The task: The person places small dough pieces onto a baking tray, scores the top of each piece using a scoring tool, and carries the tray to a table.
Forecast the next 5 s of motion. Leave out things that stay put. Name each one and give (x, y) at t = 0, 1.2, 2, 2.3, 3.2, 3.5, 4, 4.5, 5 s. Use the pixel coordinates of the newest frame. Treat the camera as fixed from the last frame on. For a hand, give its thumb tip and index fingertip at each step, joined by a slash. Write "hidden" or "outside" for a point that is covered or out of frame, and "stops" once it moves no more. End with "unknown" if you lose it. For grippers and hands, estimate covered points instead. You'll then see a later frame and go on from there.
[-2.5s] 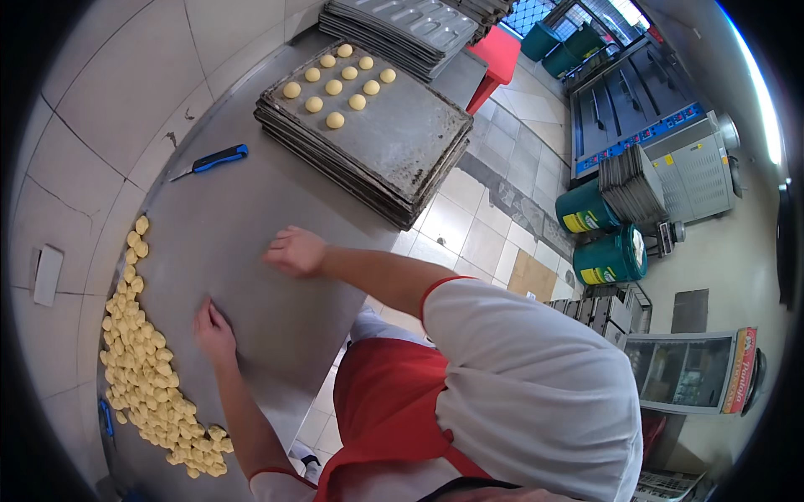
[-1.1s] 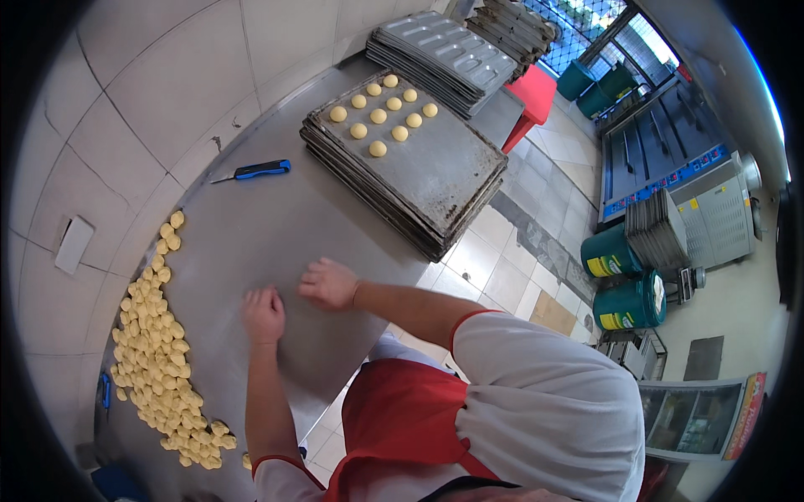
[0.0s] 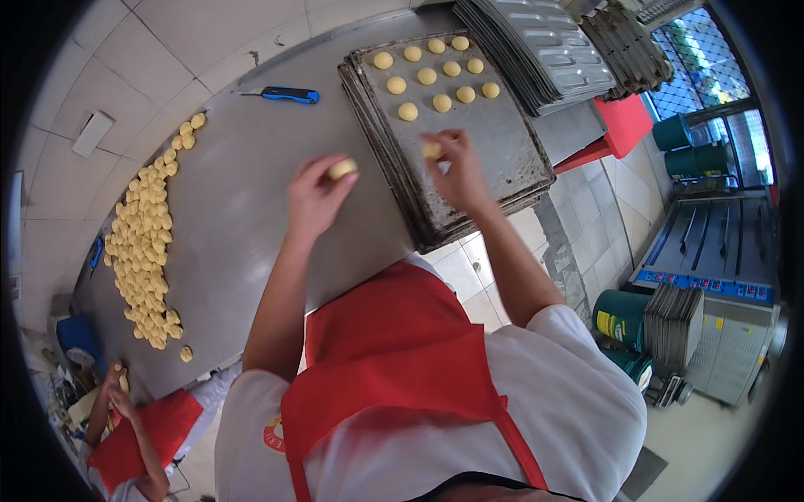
small yellow dough ball: (342, 168) (420, 142) stops
small yellow dough ball: (432, 149) (454, 132) stops
left hand: (351, 175)/(340, 153) (186, 228)/(179, 215) (236, 255)/(233, 248) (244, 279)/(239, 272) (238, 273)/(237, 268) (232, 241)/(232, 236) (234, 247)/(232, 237) (236, 263)/(238, 258) (242, 258)/(238, 249)
right hand: (425, 159)/(423, 140) (345, 188)/(342, 172) (291, 223)/(288, 218) (311, 264)/(302, 258) (319, 258)/(314, 247) (294, 246)/(284, 234) (306, 249)/(297, 238) (310, 255)/(308, 247) (301, 262)/(294, 250)

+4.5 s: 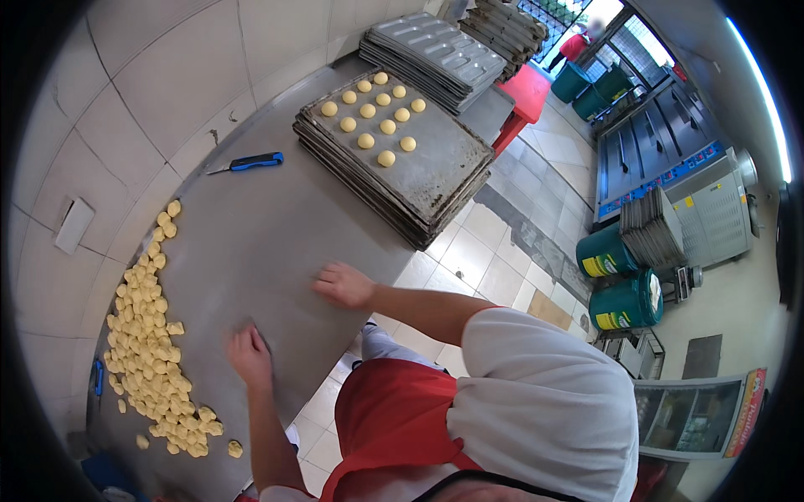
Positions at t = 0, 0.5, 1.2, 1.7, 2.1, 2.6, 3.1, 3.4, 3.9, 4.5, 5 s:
small yellow dough ball: hidden hidden (443, 121) (425, 131) (438, 122) stops
left hand: (254, 332)/(253, 327) (257, 325)/(251, 318) (413, 147)/(401, 131) (420, 149)/(414, 131) (323, 241)/(306, 229) (310, 313)/(286, 295) (175, 280)/(157, 260) (159, 289)/(155, 274) (187, 280)/(176, 273) (294, 341)/(279, 332) (271, 326)/(262, 315)
right hand: (322, 296)/(319, 290) (317, 306)/(306, 298) (444, 127)/(437, 113) (431, 138)/(422, 129) (420, 187)/(412, 176) (331, 294)/(310, 268) (335, 296)/(315, 272) (335, 300)/(316, 275) (323, 296)/(305, 265) (344, 321)/(339, 312) (323, 298)/(318, 292)

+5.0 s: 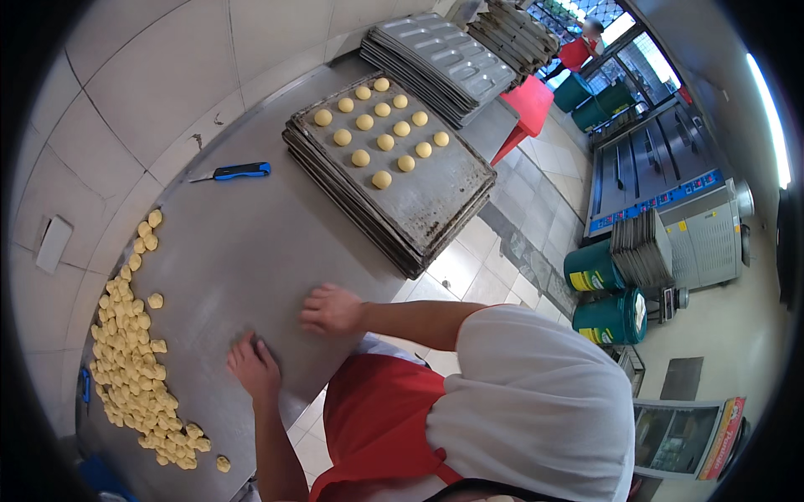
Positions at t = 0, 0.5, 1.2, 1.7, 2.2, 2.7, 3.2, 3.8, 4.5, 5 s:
small yellow dough ball: hidden hidden hidden hidden hidden hidden (308, 297) (402, 201) (412, 203) (412, 203)
small yellow dough ball: hidden hidden hidden hidden hidden hidden (410, 221) (413, 187) (431, 187) (431, 187)
left hand: (257, 345)/(248, 333) (255, 350)/(246, 341) (244, 309)/(242, 305) (250, 319)/(245, 315) (250, 321)/(247, 324) (249, 331)/(243, 331) (306, 297)/(287, 290) (399, 212)/(386, 197) (230, 287)/(206, 273) (222, 301)/(198, 287)
right hand: (311, 319)/(306, 313) (316, 321)/(307, 314) (299, 289)/(286, 287) (305, 286)/(292, 283) (304, 296)/(299, 294) (295, 293)/(283, 291) (415, 233)/(403, 222) (419, 196)/(411, 181) (388, 256)/(379, 238) (312, 312)/(291, 286)

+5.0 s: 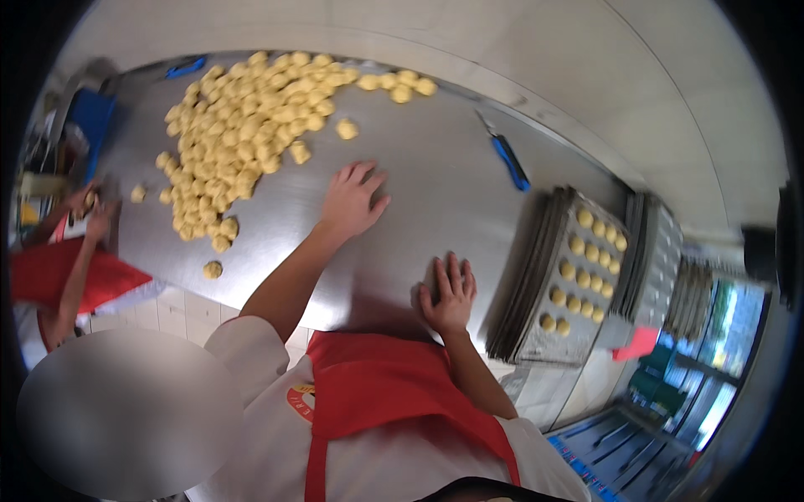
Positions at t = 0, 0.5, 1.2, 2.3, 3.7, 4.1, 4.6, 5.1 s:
small yellow dough ball: hidden hidden hidden hidden (351, 230) (580, 327) (577, 323) (581, 330)
small yellow dough ball: hidden hidden hidden hidden (439, 286) (602, 339) (589, 327) (592, 333)
left hand: (384, 201)/(384, 170) (329, 96)/(323, 82) (351, 292)/(351, 270) (386, 248)/(386, 235) (353, 233)/(347, 214) (570, 327)/(583, 308) (565, 328)/(579, 313) (368, 189)/(359, 173)
right hand: (422, 289)/(436, 260) (426, 298)/(437, 268) (450, 302)/(450, 297) (425, 269)/(422, 255) (431, 291)/(428, 281) (591, 338)/(603, 323) (578, 329)/(587, 316) (590, 354)/(601, 343)

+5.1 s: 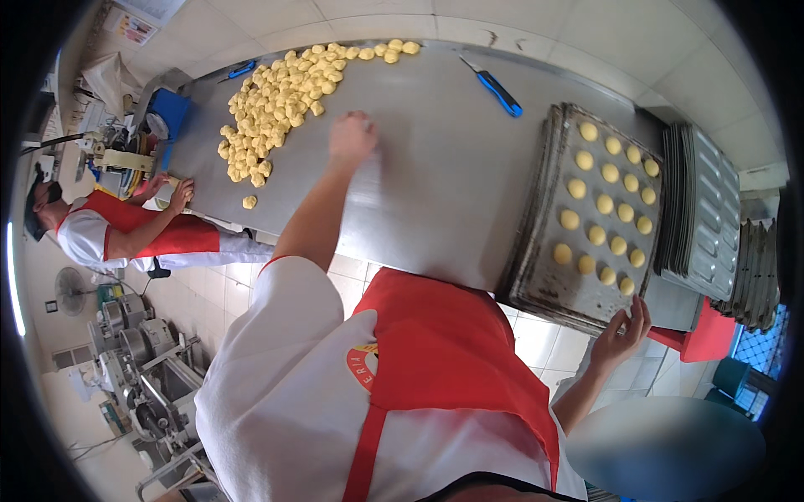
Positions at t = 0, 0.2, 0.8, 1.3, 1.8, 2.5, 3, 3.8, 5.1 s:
small yellow dough ball: hidden hidden (320, 185) hidden hidden hidden hidden hidden (456, 217)
small yellow dough ball: hidden hidden (419, 210) hidden hidden hidden hidden hidden (576, 289)
left hand: (374, 128)/(366, 117) (314, 117)/(310, 101) (326, 186)/(319, 179) (335, 165)/(338, 149) (342, 156)/(344, 146) (351, 189)/(358, 179) (354, 189)/(361, 181) (363, 192)/(368, 187) (455, 226)/(457, 205)
right hand: (622, 312)/(635, 296) (559, 266)/(565, 248) (415, 225)/(421, 204) (419, 194)/(419, 182) (418, 196)/(416, 181) (406, 230)/(409, 215) (400, 227)/(399, 213) (403, 223)/(406, 213) (566, 295)/(576, 275)

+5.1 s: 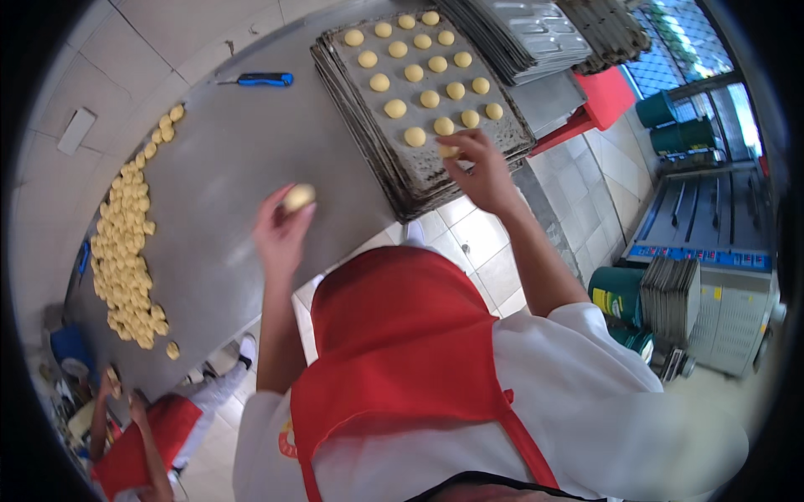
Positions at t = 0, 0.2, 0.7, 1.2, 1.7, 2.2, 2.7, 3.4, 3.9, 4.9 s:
small yellow dough ball: (299, 197) (426, 169) stops
small yellow dough ball: hidden hidden hidden (163, 304) (296, 213) hidden hidden hidden hidden (327, 225)
left hand: (307, 206)/(295, 189) (427, 178)/(419, 159) (368, 194)/(343, 169) (169, 311)/(159, 304) (232, 298)/(221, 277) (199, 274)/(193, 264) (195, 263)/(193, 252) (230, 244)/(227, 228) (236, 232)/(236, 222) (240, 237)/(229, 225)
right hand: (448, 163)/(439, 141) (458, 167)/(451, 144) (474, 158)/(472, 133) (387, 158)/(378, 145) (302, 227)/(290, 209) (287, 207)/(274, 196) (300, 196)/(289, 187) (274, 250)/(261, 241) (268, 247)/(259, 236) (329, 238)/(315, 229)

